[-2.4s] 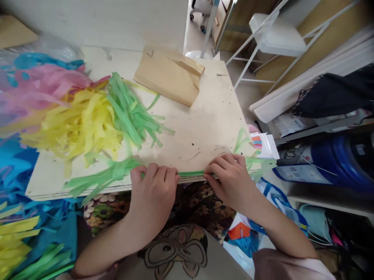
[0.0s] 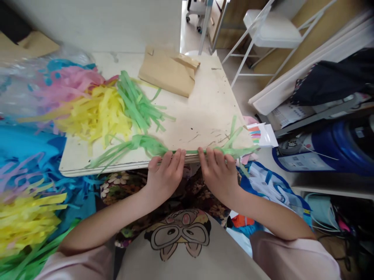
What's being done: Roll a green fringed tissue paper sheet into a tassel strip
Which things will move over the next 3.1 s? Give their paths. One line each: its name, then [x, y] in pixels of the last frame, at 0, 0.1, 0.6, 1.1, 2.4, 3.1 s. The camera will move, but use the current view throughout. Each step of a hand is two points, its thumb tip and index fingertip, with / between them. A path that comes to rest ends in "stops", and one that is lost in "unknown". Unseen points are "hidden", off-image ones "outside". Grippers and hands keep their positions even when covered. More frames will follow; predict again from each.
green fringed tissue paper sheet: [191, 152] [193, 153] [196, 154] [195, 170] [201, 227] [214, 240]
left hand: [178, 162]/[186, 152] [178, 163]/[186, 152] [191, 164]/[192, 151] [183, 180]/[191, 178] [204, 194]/[199, 178] [197, 241]/[187, 229]
right hand: [206, 160]/[200, 149] [209, 160]/[204, 149] [208, 158]/[205, 149] [216, 171]/[214, 173] [200, 198]/[202, 194] [202, 226]/[203, 224]

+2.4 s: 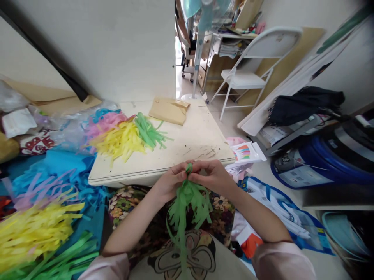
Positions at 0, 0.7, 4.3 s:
green fringed tissue paper sheet: [189, 198] [201, 216] [168, 195]
left hand: [188, 173]/[188, 172] [186, 209]/[181, 209] [88, 123]/[88, 123]
right hand: [186, 177]/[188, 176] [193, 209]/[194, 210] [176, 199]/[172, 200]

